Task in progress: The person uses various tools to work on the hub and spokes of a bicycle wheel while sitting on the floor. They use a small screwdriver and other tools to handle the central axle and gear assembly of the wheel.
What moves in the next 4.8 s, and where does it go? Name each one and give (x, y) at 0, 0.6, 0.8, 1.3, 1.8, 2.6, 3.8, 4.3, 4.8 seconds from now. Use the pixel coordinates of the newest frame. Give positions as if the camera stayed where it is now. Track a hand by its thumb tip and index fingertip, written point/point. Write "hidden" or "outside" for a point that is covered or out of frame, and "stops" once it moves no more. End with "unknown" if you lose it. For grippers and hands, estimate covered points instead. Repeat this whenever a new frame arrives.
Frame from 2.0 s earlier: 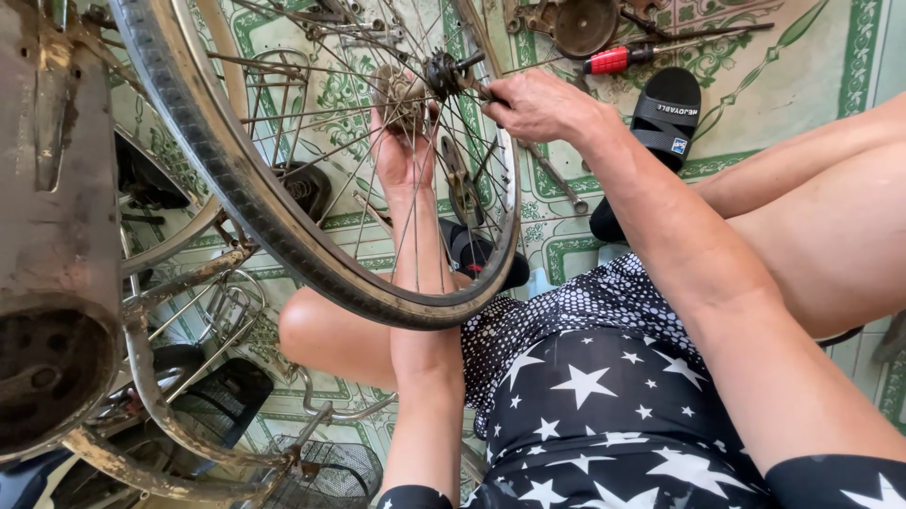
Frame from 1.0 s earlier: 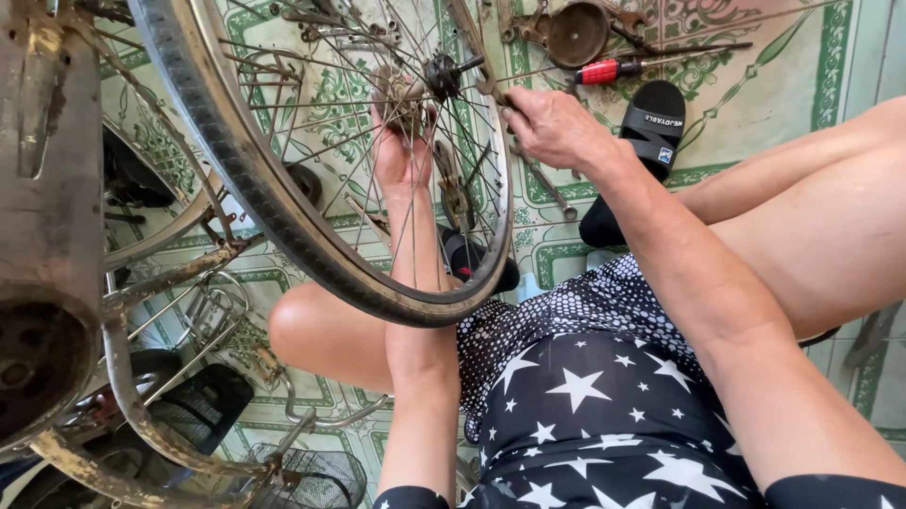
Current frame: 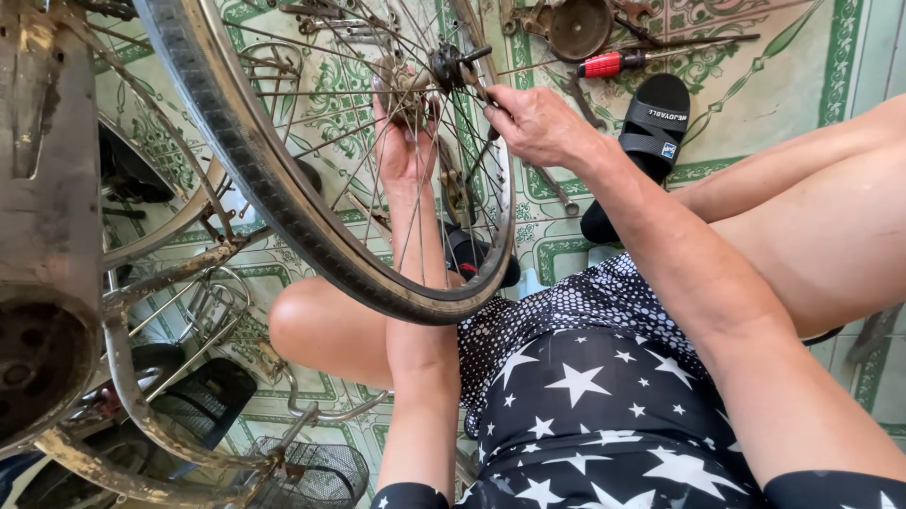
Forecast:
bicycle wheel: (403, 82) (411, 79) (422, 79) (432, 78) (427, 73) (418, 74) (447, 102) (437, 79) (425, 81)
steel open-end wrench: (498, 109) (500, 132) (505, 122) (517, 107) (535, 116) (509, 121) (523, 96) (549, 127) (544, 94)
left hand: (376, 95)/(394, 78) (382, 94)/(400, 76) (391, 90)/(406, 73) (396, 97)/(411, 77) (389, 86)/(413, 76) (385, 88)/(407, 75) (392, 85)/(408, 73) (397, 85)/(422, 77) (384, 94)/(398, 69)
right hand: (491, 110)/(487, 101) (484, 105)/(488, 126) (493, 93)/(486, 111) (505, 77)/(498, 93) (525, 97)/(515, 109) (502, 113)/(503, 128) (492, 75)/(497, 98) (537, 124)/(538, 130) (533, 101)/(531, 86)

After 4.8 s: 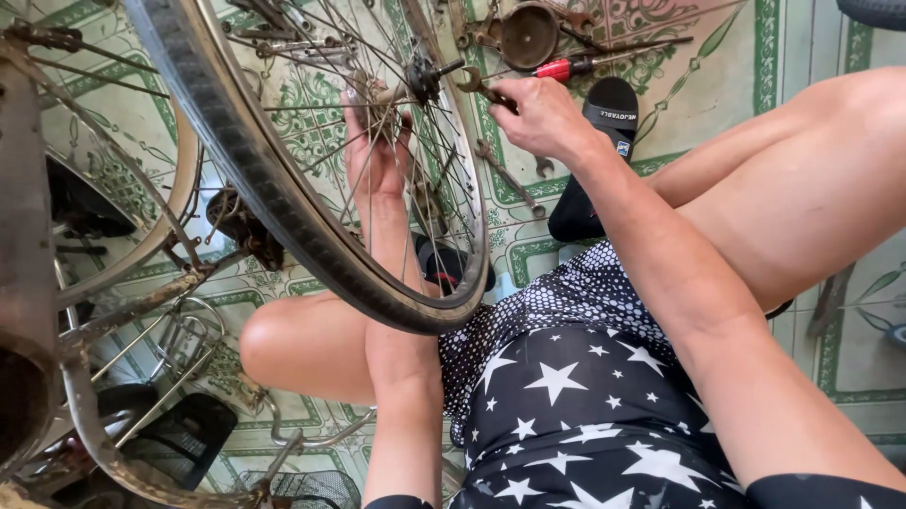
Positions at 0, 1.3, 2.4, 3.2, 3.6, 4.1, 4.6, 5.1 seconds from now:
bicycle wheel: (385, 93) (378, 104) (386, 93) (395, 95) (400, 94) (400, 96) (404, 93) (402, 88)
steel open-end wrench: (503, 100) (474, 108) (490, 136) (474, 128) (480, 135) (480, 137) (482, 136) (488, 134)
left hand: (344, 107)/(357, 83) (341, 108)/(365, 85) (347, 110)/(367, 90) (357, 105)/(375, 83) (361, 103)/(383, 93) (360, 100)/(385, 93) (362, 104)/(388, 96) (357, 99)/(380, 90)
right hand: (493, 108)/(490, 94) (456, 107)/(457, 102) (482, 133)/(481, 143) (466, 124)/(471, 138) (463, 119)/(470, 140) (460, 117)/(465, 138) (461, 116)/(466, 136) (472, 118)/(472, 133)

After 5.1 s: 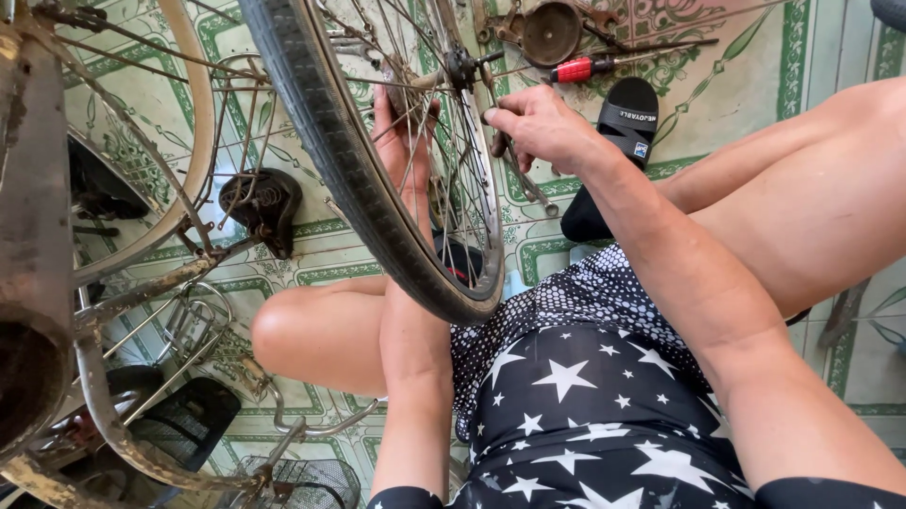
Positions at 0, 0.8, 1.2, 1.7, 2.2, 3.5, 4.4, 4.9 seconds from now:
bicycle wheel: (419, 82) (420, 76) (418, 73) (469, 67) (479, 65) (407, 93) (416, 88) (409, 94)
steel open-end wrench: (504, 130) (520, 128) (490, 120) hidden hidden (485, 109) (488, 123) (471, 148)
left hand: (374, 92)/(398, 83) (377, 92)/(401, 86) (382, 112)/(394, 96) (396, 83)/(412, 79) (406, 77)/(424, 68) (370, 109)/(389, 103) stops
right hand: (488, 113)/(488, 128) (507, 120)/(506, 136) (464, 135)/(472, 130) (475, 137)/(486, 141) (463, 138)/(477, 134) (482, 115)/(479, 100) (471, 142)/(480, 147) (454, 162)/(450, 157)

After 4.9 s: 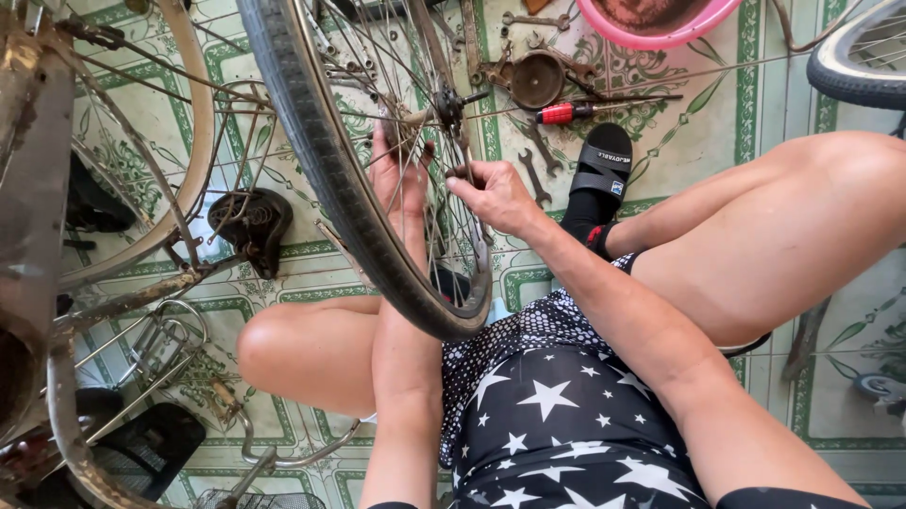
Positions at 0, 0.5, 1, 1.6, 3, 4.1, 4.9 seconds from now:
bicycle wheel: (411, 119) (417, 123) (409, 121) (407, 122) (406, 112) (430, 128) (420, 118)
steel open-end wrench: (469, 173) (512, 139) (495, 102) (485, 101) (477, 166) (483, 182) (486, 168)
left hand: (374, 130)/(392, 122) (373, 126)/(396, 130) (370, 129)/(393, 119) (369, 127)/(392, 112) (374, 129)/(394, 119) (395, 130)/(419, 126) (377, 140)/(403, 126)
right hand: (452, 185)/(448, 180) (506, 151)/(503, 135) (500, 108)/(480, 90) (485, 103)/(472, 91) (449, 169)/(449, 171) (463, 173)/(463, 172) (461, 166)/(461, 168)

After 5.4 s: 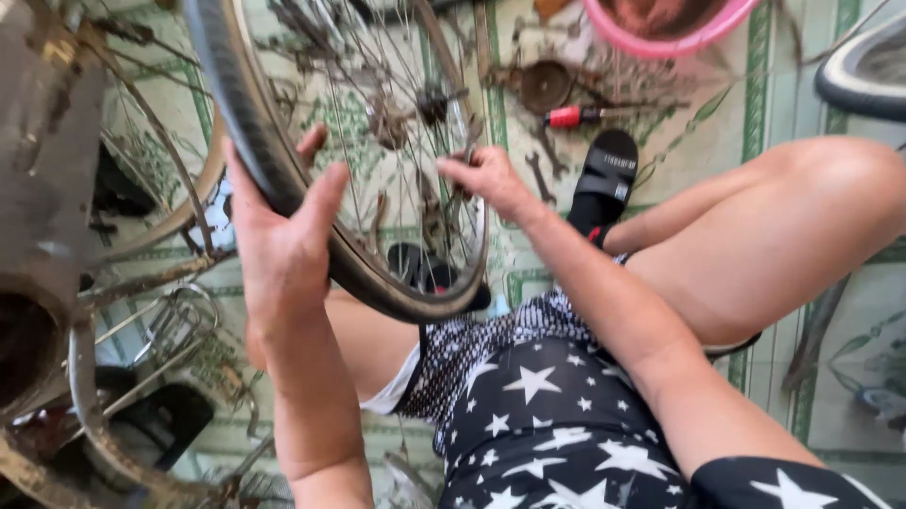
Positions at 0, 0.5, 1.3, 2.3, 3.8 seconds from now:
bicycle wheel: (389, 116) (400, 105) (392, 62) (393, 64) (364, 79)
steel open-end wrench: (467, 167) (544, 131) (545, 154) stops
left hand: (320, 170)/(263, 110) (301, 109)/(254, 44) (270, 33)/outside (273, 26)/outside (220, 57)/(238, 54)
right hand: (446, 165)/(445, 169) (531, 127)/(529, 129) (541, 148)/(548, 149) (535, 155)/(548, 155) (483, 184)/(480, 176)

